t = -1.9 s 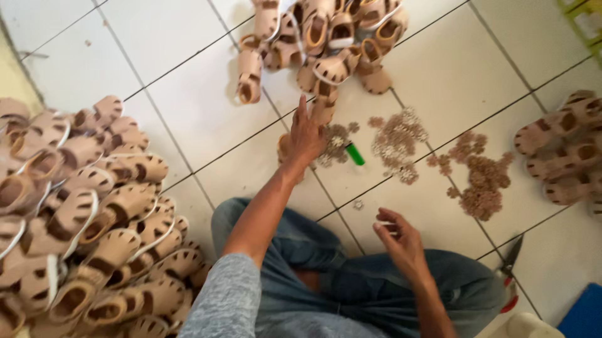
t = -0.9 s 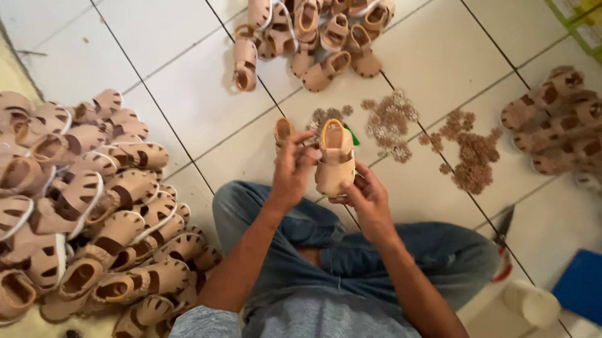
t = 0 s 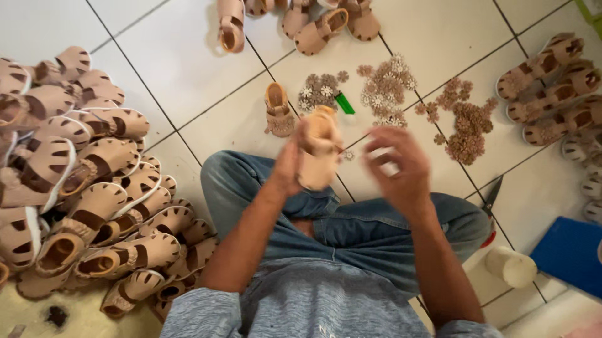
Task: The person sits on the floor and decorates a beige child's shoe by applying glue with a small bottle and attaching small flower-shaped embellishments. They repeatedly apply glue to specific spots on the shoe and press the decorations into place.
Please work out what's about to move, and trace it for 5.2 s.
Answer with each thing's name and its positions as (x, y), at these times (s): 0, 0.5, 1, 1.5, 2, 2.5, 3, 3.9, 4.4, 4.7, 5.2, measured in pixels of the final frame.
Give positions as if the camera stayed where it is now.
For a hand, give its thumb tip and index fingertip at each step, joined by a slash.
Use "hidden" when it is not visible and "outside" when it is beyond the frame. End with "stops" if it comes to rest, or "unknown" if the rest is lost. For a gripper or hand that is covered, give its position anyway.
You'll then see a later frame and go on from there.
beige child's shoe: (319, 150) (291, 134) (326, 117) (332, 118) (332, 118) (334, 119) (335, 120) (334, 121) (331, 123) (305, 122) (291, 129)
small white glue bottle: hidden (352, 115) (399, 161) (385, 185) (368, 180) (367, 180) (367, 180) (374, 184) (380, 181) (389, 129) (348, 112)
left hand: (298, 118)/(332, 126) (269, 116)/(301, 116) (304, 103)/(339, 109) (304, 112)/(331, 106) (305, 111)/(334, 107) (306, 113)/(331, 103) (307, 115)/(335, 108) (306, 114)/(334, 107) (303, 117)/(333, 111) (276, 118)/(305, 108) (270, 118)/(299, 114)
right hand: (367, 158)/(371, 137) (342, 123)/(356, 110) (401, 173)/(403, 159) (399, 187)/(407, 178) (389, 185)/(395, 172) (387, 184)/(393, 173) (388, 185)/(394, 173) (390, 189)/(398, 177) (394, 187)/(405, 179) (386, 144)/(392, 136) (339, 122)/(346, 116)

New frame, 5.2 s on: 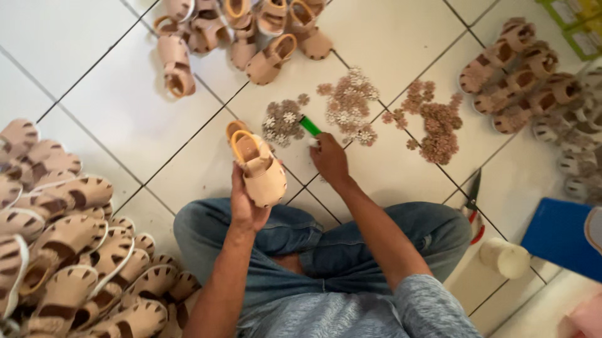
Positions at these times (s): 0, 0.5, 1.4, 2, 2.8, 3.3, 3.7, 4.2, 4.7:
beige child's shoe: (260, 169) (267, 170) (291, 164) (308, 170) (311, 172) (315, 174) (319, 185) (323, 192) (331, 195)
beige flower embellishment: hidden (362, 135) (355, 147) (324, 208) (316, 202) (318, 203) (320, 208) (319, 219) (326, 220)
left hand: (234, 164)/(264, 152) (240, 159)/(274, 149) (266, 158)/(298, 152) (281, 162)/(312, 158) (283, 165)/(317, 161) (288, 166)/(317, 159) (297, 167)/(329, 167) (301, 170)/(331, 179) (307, 174)/(334, 177)
right hand: (310, 145)/(316, 137) (356, 133)/(361, 123) (361, 146)/(356, 148) (331, 209)/(334, 206) (325, 200)/(332, 198) (327, 202)/(335, 202) (336, 209)/(335, 190) (324, 224)/(323, 209) (323, 225)/(322, 216)

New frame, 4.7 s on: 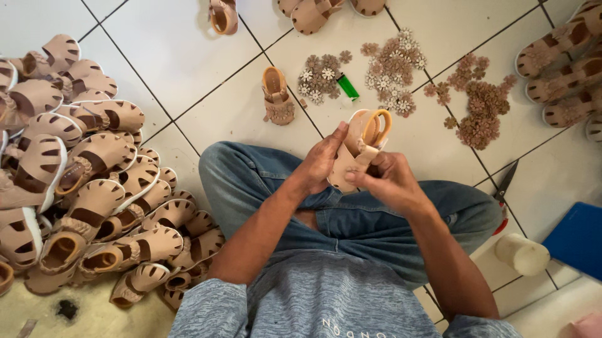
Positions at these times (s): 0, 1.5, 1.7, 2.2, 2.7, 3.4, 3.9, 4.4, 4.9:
beige child's shoe: (359, 150) (357, 155) (351, 153) (329, 130) (307, 126) (320, 140) (324, 143) (337, 144) (339, 144)
small white glue bottle: (354, 104) (354, 104) (354, 104) (354, 104) (354, 104) (346, 138) (394, 153) (397, 170) (395, 168)
beige flower embellishment: (350, 175) (346, 178) (341, 175) (333, 152) (309, 149) (321, 161) (311, 167) (320, 169) (322, 170)
left hand: (339, 126)/(364, 135) (339, 130)/(364, 144) (331, 130)/(357, 140) (306, 120)/(337, 119) (282, 112)/(316, 113) (304, 123)/(331, 128) (307, 128)/(332, 124) (321, 132)/(342, 129) (325, 134)/(345, 130)
right hand: (348, 177)/(348, 169) (347, 179)/(350, 180) (344, 174)/(351, 175) (334, 182)/(340, 150) (347, 117)/(364, 98) (338, 143)/(342, 132) (398, 163)/(398, 148) (397, 171)/(404, 161) (396, 171)/(403, 162)

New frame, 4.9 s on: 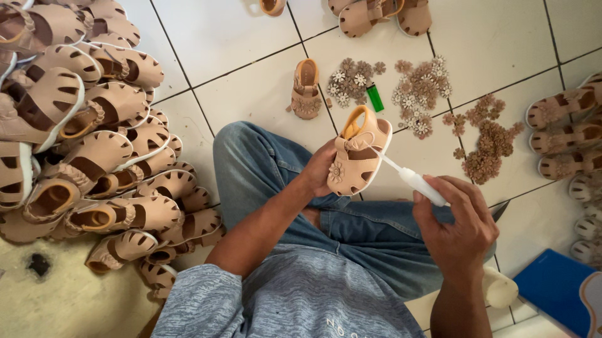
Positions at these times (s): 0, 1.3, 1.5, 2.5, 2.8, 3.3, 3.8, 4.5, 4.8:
beige child's shoe: (358, 151) (358, 155) (359, 155) (358, 156) (342, 148) (305, 142) (299, 146) (304, 148) (308, 149)
small white glue bottle: (421, 186) (420, 190) (423, 191) (423, 189) (436, 172) (393, 106) hidden hidden hidden
beige flower embellishment: (336, 173) (336, 175) (336, 175) (335, 176) (318, 166) (288, 163) (282, 166) (286, 167) (290, 168)
small white and brown flower embellishment: (366, 151) (366, 151) (366, 151) (366, 151) (366, 151) (366, 151) (366, 151) (369, 148) (368, 134)
left hand: (348, 139)/(366, 139) (347, 141)/(367, 142) (346, 141)/(366, 143) (347, 142)/(366, 144) (325, 137)/(345, 137) (294, 132)/(309, 132) (289, 135)/(306, 138) (296, 139)/(310, 137) (300, 141)/(315, 140)
right hand: (421, 189)/(432, 182) (420, 193)/(431, 184) (421, 192)/(432, 186) (422, 191)/(434, 186) (435, 182)/(447, 170) (386, 110)/(396, 109) (390, 105)/(398, 97) (371, 142)/(368, 138) (373, 134)/(368, 129)

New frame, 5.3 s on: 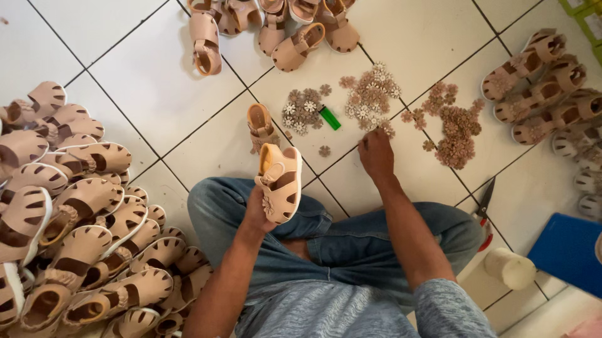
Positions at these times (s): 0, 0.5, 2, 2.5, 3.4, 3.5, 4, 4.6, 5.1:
beige child's shoe: (279, 183) (281, 185) (299, 183) (302, 183) (318, 187) (317, 189) (317, 191) stops
beige flower embellishment: (267, 207) (269, 209) (284, 205) (287, 205) (304, 209) (304, 210) (305, 212) (306, 213) (300, 212)
beige flower embellishment: hidden hidden (367, 138) (350, 152) (327, 189) (320, 184) (318, 185) (320, 186) (341, 180)
left hand: (269, 177)/(284, 173) (269, 177)/(285, 173) (284, 174)/(301, 171) (287, 176)/(306, 171) (303, 175)/(326, 173) (304, 174)/(327, 175) (304, 175)/(327, 176) (307, 178)/(328, 178) (305, 177)/(321, 180)
right hand: (358, 141)/(363, 140) (363, 122)/(368, 116) (363, 140)/(363, 131) (359, 152)/(356, 148) (336, 188)/(335, 184) (333, 184)/(331, 181) (328, 181)/(330, 180) (328, 180)/(332, 183) (348, 183)/(352, 182)

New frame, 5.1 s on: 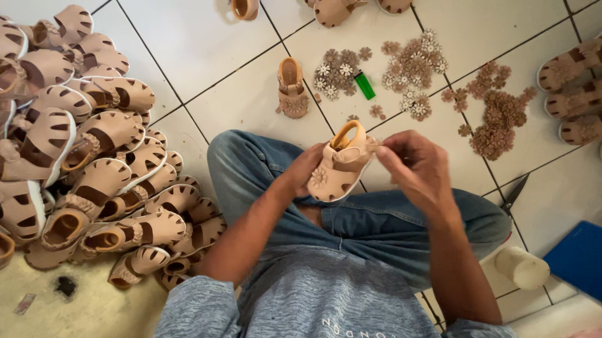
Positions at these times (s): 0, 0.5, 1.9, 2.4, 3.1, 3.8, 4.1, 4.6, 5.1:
beige flower embellishment: (372, 146) (353, 157) (354, 157) (354, 155) (355, 151) (347, 157) (345, 160) (347, 159) hidden
right hand: (379, 150)/(383, 150) (365, 157)/(367, 159) (364, 155)/(365, 148) (363, 163)/(357, 149) (366, 167)/(361, 152) (411, 153)/(411, 159) (402, 165)/(402, 168) (372, 182)/(366, 165) (385, 168)/(383, 163)

